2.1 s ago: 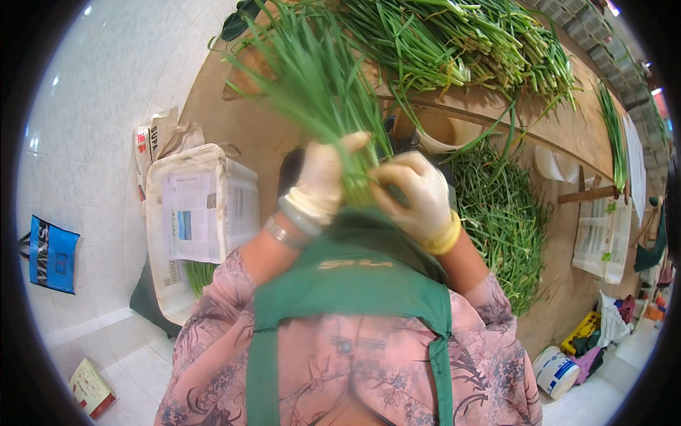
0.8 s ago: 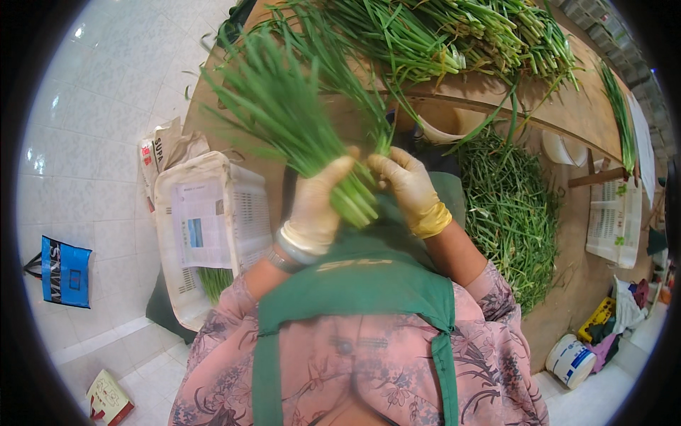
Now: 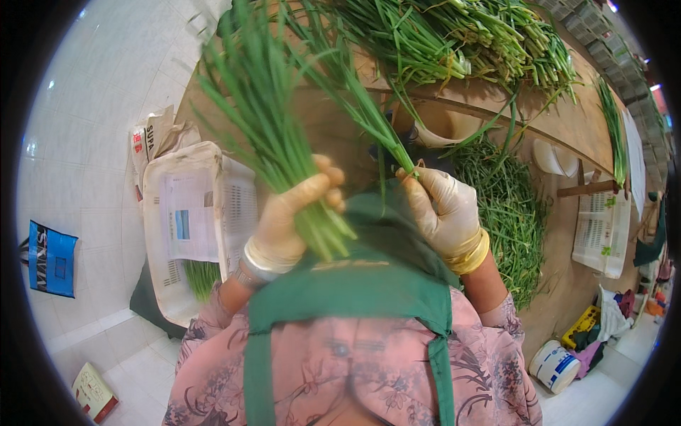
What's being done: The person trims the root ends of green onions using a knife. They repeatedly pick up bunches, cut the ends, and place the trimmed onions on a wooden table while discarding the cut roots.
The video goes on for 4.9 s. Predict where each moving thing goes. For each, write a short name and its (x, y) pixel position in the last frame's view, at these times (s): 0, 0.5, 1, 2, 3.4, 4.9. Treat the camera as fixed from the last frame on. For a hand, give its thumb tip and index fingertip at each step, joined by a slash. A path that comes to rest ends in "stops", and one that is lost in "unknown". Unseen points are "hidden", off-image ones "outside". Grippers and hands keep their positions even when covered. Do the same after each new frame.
large bunch of green onions: (271, 133) (317, 124) (307, 120) (296, 141) (289, 146) (309, 114)
green onion stalk: (362, 106) (362, 128) (342, 142) (334, 172) hidden hidden
left hand: (318, 179)/(321, 158) (364, 174)/(368, 157) (359, 161)/(357, 149) (335, 184)/(346, 170) (308, 181)/(333, 167) (345, 148)/(354, 140)
right hand: (408, 184)/(408, 172) (386, 193)/(390, 168) (426, 176)/(406, 180) (496, 218)/(498, 204) (344, 143)/(329, 157) (368, 192)/(372, 198)

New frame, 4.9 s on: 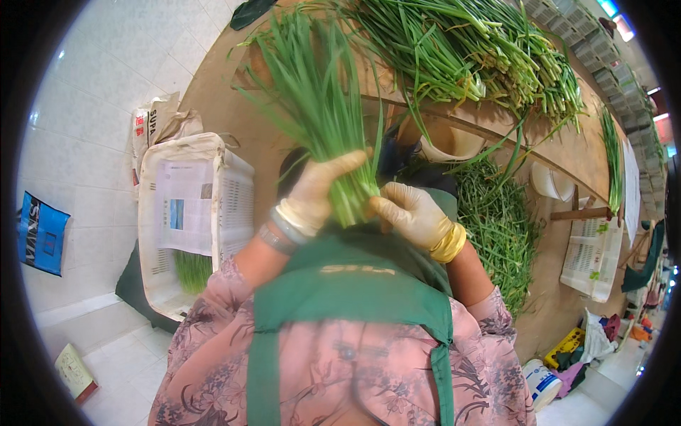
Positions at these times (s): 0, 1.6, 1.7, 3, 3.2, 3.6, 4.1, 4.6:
large bunch of green onions: (325, 117) (323, 128) (321, 131) (500, 151) (527, 189) (539, 219) (543, 224) (656, 267)
left hand: (357, 155)/(365, 148) (359, 163)/(363, 153) (357, 164)/(363, 156) (405, 190)/(419, 152) (437, 226)/(471, 179) (473, 265)/(512, 211) (505, 214)/(514, 201) (426, 209)/(436, 203)
right hand: (374, 201)/(377, 207) (402, 190)/(399, 190) (403, 190)/(393, 196) (381, 194)/(400, 136) (478, 192)/(462, 156) (489, 235)/(494, 190) (492, 247)/(497, 221) (653, 250)/(653, 236)

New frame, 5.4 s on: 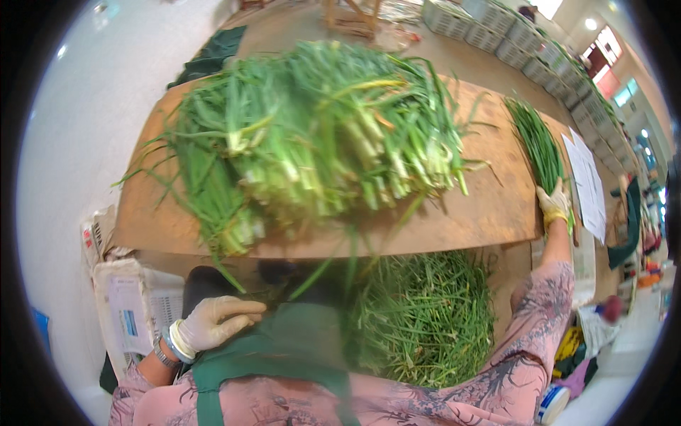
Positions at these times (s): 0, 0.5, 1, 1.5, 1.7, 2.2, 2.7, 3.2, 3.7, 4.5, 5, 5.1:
large bunch of green onions: (543, 160) (536, 177) stops
small bunch of green onions: hidden hidden hidden (182, 282) (172, 282) (173, 285) (180, 279) (182, 286) (159, 284) (155, 287) (151, 286) (148, 284)
green onion stalk: hidden hidden hidden hidden hidden hidden hidden hidden hidden hidden (176, 235) (183, 247)
left hand: (245, 321)/(259, 307) (205, 245)/(217, 215) (189, 264)/(195, 243) (196, 302)/(215, 300) (194, 308)/(209, 299) (184, 323)/(203, 307) (191, 310)/(210, 294) (194, 312)/(207, 296) (169, 298)/(176, 295) stops
right hand: (538, 189)/(560, 176) (347, 177)/(347, 130) (206, 217)/(221, 211) (223, 328)/(229, 315) (242, 320)/(239, 309) (240, 335)/(241, 325) (225, 333)/(227, 326) (224, 319)/(228, 313) (355, 322)/(359, 307) (330, 311)/(322, 284) (199, 283)/(209, 278) (198, 302)/(210, 295)

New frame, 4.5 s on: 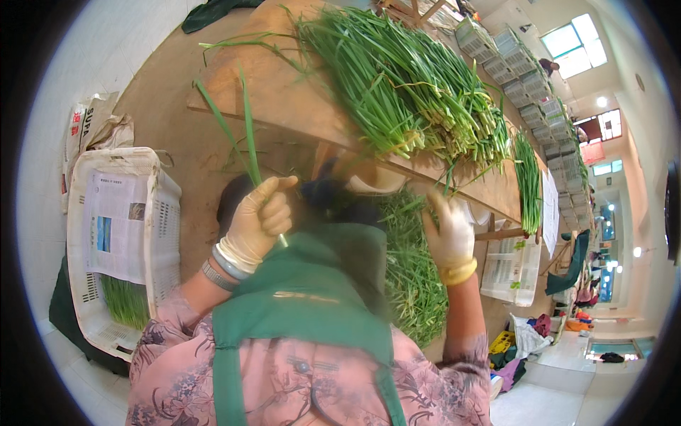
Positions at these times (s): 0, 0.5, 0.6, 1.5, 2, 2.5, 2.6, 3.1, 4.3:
small bunch of green onions: (253, 165) (248, 163) (245, 159) (289, 180) (301, 175) (264, 170) (264, 169) (289, 185) (272, 168)
green onion stalk: hidden (339, 117) (344, 130) (307, 190) (311, 196) (273, 181) (273, 183) hidden hidden
left hand: (270, 179)/(296, 181) (263, 182)/(288, 183) (264, 179)/(289, 180) (311, 193)/(324, 197) (324, 204)/(332, 211) (278, 179)/(291, 184) (275, 176)/(289, 179) (312, 226)/(322, 217) (304, 203)/(324, 200)
right hand: (427, 221)/(433, 198) (345, 168)/(357, 167) (337, 187)/(345, 184) (353, 250)/(349, 255) (348, 232)/(346, 225) (423, 261)/(424, 257) (409, 233)/(410, 225) (312, 241)/(309, 251) (347, 231)/(354, 219)

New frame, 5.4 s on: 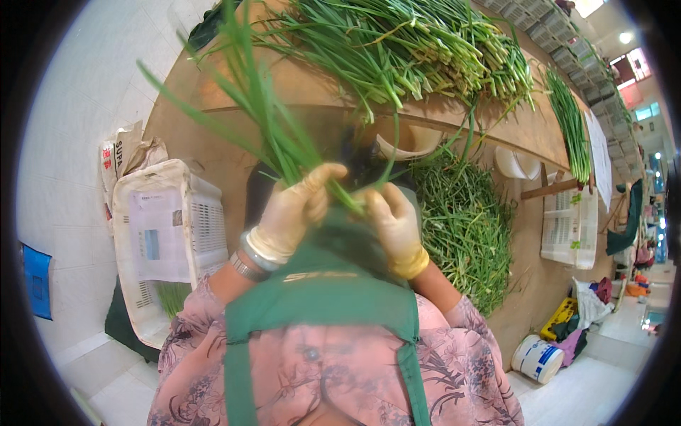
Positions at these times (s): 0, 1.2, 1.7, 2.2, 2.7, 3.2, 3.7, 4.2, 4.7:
small bunch of green onions: (279, 138) (288, 156) (355, 165) (194, 129) (228, 139) (242, 155) (276, 165) (274, 175) (277, 173)
left hand: (320, 168)/(342, 173) (321, 191)/(341, 192) (382, 209)/(389, 213) (280, 159)/(297, 173) (243, 158)/(260, 144) (275, 171)/(290, 168) (309, 198)/(315, 183) (319, 198)/(327, 189) (321, 197)/(331, 179)
right hand: (370, 195)/(362, 200) (333, 239)/(343, 240) (394, 235)/(389, 239) (450, 253)/(452, 254) (396, 110)/(400, 105) (335, 185)/(325, 206) (335, 222)/(333, 216) (423, 233)/(428, 215) (342, 211)/(343, 201)

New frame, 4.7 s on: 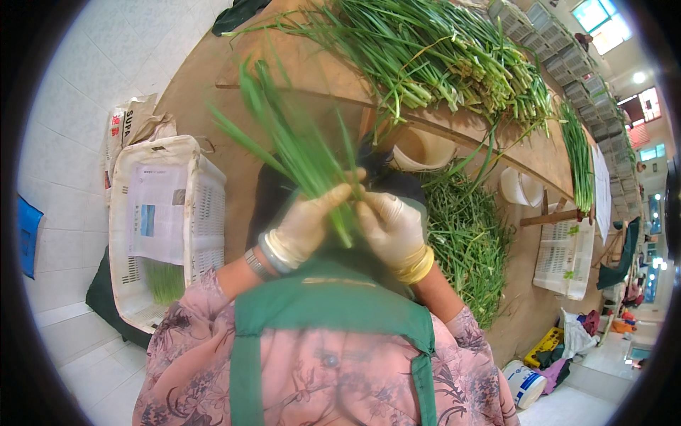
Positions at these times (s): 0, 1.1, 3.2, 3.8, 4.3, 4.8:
small bunch of green onions: (303, 158) (254, 139) (230, 155) (244, 131) (251, 118) (257, 116)
left hand: (345, 187)/(356, 173) (279, 152)/(299, 145) (247, 169)/(254, 173) (259, 150)/(281, 139) (271, 144)/(287, 139) (276, 134)/(294, 129)
right hand: (364, 206)/(365, 195) (405, 26)/(417, 44) (294, 161)/(296, 149) (414, 102)/(425, 98) (410, 105)/(418, 103) (452, 68)/(440, 79)

